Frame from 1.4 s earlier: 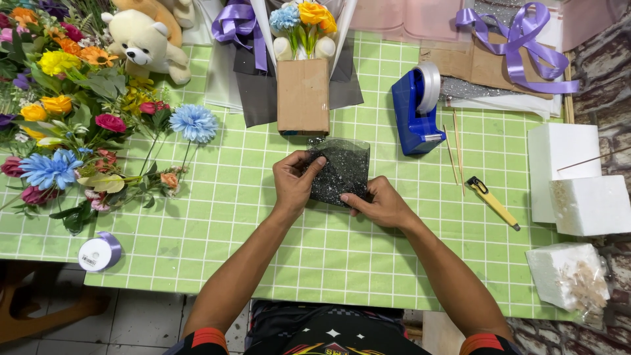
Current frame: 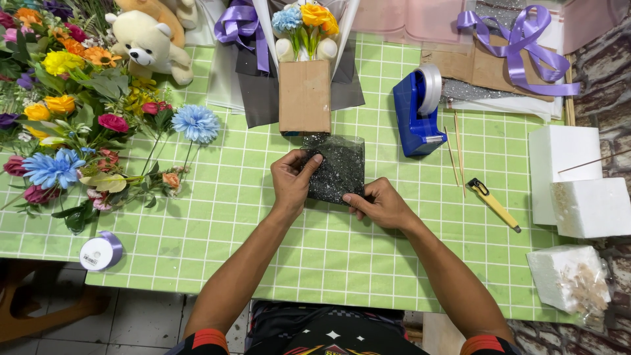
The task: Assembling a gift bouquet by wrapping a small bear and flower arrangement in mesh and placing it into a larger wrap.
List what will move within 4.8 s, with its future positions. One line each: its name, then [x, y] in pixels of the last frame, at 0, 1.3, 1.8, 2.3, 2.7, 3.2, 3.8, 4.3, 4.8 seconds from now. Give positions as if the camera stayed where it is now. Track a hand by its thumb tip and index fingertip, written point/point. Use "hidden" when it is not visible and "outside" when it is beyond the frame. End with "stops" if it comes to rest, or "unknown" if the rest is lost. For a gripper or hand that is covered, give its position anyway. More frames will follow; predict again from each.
black glitter mesh: [335, 170] [334, 170] [334, 169] [334, 169] [334, 170] [339, 174] [338, 171] [333, 168] [347, 182]
left hand: [324, 155]/[317, 160] [323, 153]/[317, 157] [324, 154]/[317, 158] [323, 154]/[316, 158] [323, 155]/[317, 160] [326, 159]/[321, 160] [324, 155]/[320, 158] [317, 153]/[311, 158] [336, 168]/[329, 168]
right hand: [344, 198]/[349, 215] [343, 197]/[352, 216] [344, 197]/[353, 217] [344, 197]/[355, 218] [343, 200]/[356, 219] [350, 198]/[368, 212] [344, 194]/[360, 213] stops

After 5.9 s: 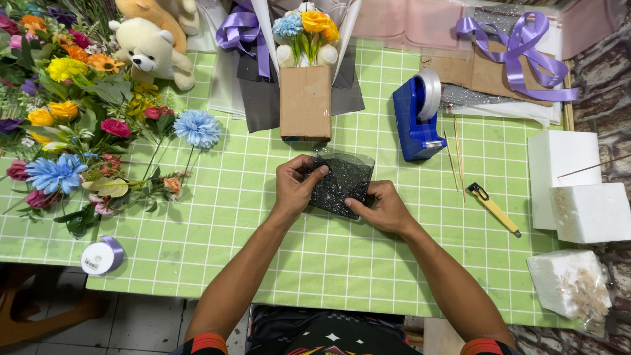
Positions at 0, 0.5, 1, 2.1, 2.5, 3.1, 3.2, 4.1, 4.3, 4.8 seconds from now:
black glitter mesh: [341, 183] [341, 183] [341, 184] [339, 182] [339, 181] [338, 181] [338, 181] [333, 177] stops
left hand: [329, 167]/[324, 169] [328, 167]/[323, 168] [327, 166]/[322, 168] [326, 166]/[320, 167] [327, 165]/[320, 168] [327, 164]/[320, 167] [326, 164]/[320, 166] [320, 160]/[312, 164] [318, 159]/[312, 162] [314, 157]/[310, 158]
right hand: [347, 200]/[365, 214] [345, 201]/[367, 215] [345, 202]/[366, 215] [347, 203]/[366, 216] [347, 202]/[365, 215] [347, 201]/[365, 213] [347, 202]/[364, 214] [337, 218]/[359, 223] [338, 218]/[358, 221] [359, 190]/[358, 156]

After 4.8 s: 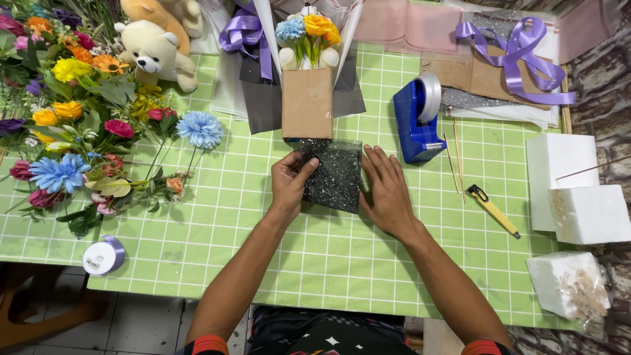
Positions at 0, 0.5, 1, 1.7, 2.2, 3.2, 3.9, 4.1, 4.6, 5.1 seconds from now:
black glitter mesh: [331, 176] [330, 175] [330, 176] [329, 175] [342, 173] [319, 129] [296, 104] [304, 105] [325, 159] [327, 181]
bear and flower bouquet with cardboard base: [307, 76] [307, 76] [307, 76] [307, 76] [307, 76] [307, 76] [307, 76] [306, 63] [330, 103] [340, 137]
left hand: [316, 159]/[312, 160] [316, 157]/[311, 162] [317, 158]/[312, 162] [313, 155]/[306, 160] [327, 155]/[323, 152] [303, 111]/[296, 110] [272, 94]/[270, 92] [283, 93]/[281, 92] [313, 149]/[313, 138] [316, 166]/[312, 161]
right hand: [360, 191]/[360, 158] [334, 211]/[354, 173] [328, 214]/[350, 186] [306, 210]/[322, 174] outside/[187, 352] outside [351, 112]/[356, 94] [332, 105]/[344, 80] [349, 159]/[356, 110] [359, 186]/[378, 138]

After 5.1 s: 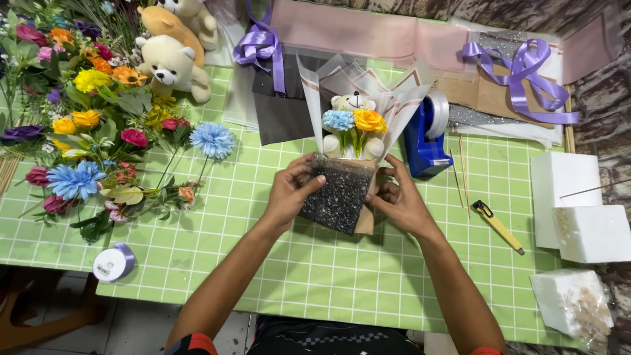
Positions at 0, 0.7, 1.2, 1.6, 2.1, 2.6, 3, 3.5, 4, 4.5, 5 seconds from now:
black glitter mesh: [336, 194] [332, 183] [339, 184] [358, 179] [355, 176] [356, 162] stops
bear and flower bouquet with cardboard base: [350, 152] [354, 147] [353, 139] stops
left hand: [326, 179]/[321, 175] [327, 166]/[320, 163] [334, 162]/[330, 159] [355, 152]/[360, 143] [358, 152]/[359, 131] [366, 210]/[358, 183] [363, 207]/[352, 178] [366, 200]/[357, 179] [365, 197]/[357, 178] [356, 187]/[357, 173] [358, 190]/[357, 172]
right hand: [367, 200]/[386, 153] [378, 184]/[383, 159] [381, 176]/[384, 158] [383, 168]/[394, 153] [348, 192]/[357, 172] [356, 194]/[358, 172] [388, 170]/[392, 163] [383, 167]/[401, 161] [393, 166]/[404, 162] [361, 181]/[360, 168] [363, 178]/[362, 161]

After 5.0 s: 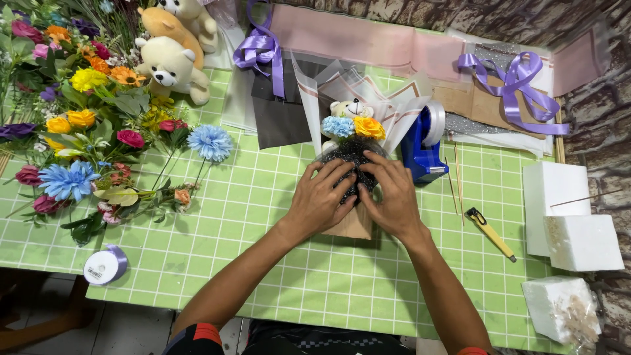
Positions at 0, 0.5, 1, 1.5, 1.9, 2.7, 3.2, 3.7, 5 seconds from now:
right hand: [361, 184]/[361, 168] [365, 160]/[373, 143] [363, 168]/[360, 161] [361, 154]/[362, 150] [367, 148]/[379, 148] [360, 195]/[361, 187] [356, 194]/[360, 186] [355, 195]/[359, 185] [369, 193]/[361, 187]

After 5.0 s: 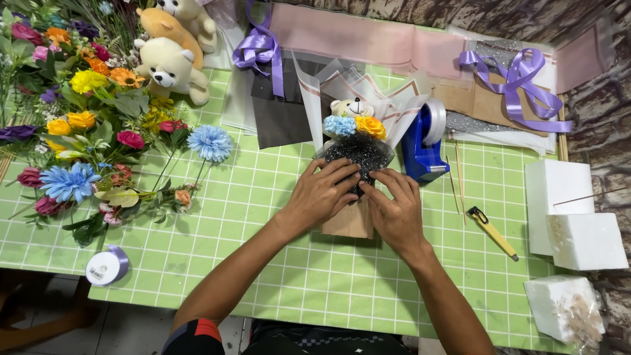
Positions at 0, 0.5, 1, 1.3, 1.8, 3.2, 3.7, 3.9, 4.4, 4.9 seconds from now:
piece of clear tape: hidden hidden [441, 166] [439, 183] [423, 192] [385, 180] [369, 186] stops
right hand: [370, 192]/[362, 187] [451, 153]/[444, 153] [450, 159]/[441, 167] [438, 186]/[435, 196] [426, 198]/[426, 205] [390, 182]/[388, 179] [379, 197]/[373, 190] [388, 191]/[381, 184] [378, 188]/[375, 194] [377, 187]/[378, 197]

